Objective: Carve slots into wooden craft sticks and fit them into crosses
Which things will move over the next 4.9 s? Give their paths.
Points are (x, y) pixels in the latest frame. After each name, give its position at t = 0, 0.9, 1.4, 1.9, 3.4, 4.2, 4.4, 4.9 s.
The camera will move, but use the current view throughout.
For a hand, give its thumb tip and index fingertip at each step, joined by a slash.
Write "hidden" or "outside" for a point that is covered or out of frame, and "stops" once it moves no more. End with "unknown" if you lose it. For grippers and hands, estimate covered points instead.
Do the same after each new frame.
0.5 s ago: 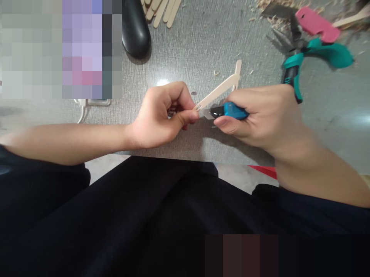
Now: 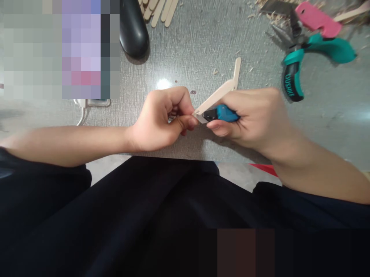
wooden craft stick with carved slot: (214, 97) (215, 76) (216, 69) (217, 70) (212, 77) (211, 68) stops
blue utility knife: (222, 114) (242, 102) (236, 99) (233, 98) (227, 105) stops
left hand: (215, 126)/(182, 122) (228, 109)/(190, 106) (226, 101)/(189, 101) (226, 104)/(190, 104) (202, 106)/(187, 107) (199, 98)/(187, 104) (198, 99)/(188, 103) (207, 106)/(188, 108)
right hand: (205, 132)/(234, 120) (206, 121)/(224, 105) (210, 117)/(227, 107) (213, 114)/(237, 107) (204, 115)/(237, 112) (203, 110)/(236, 110) stops

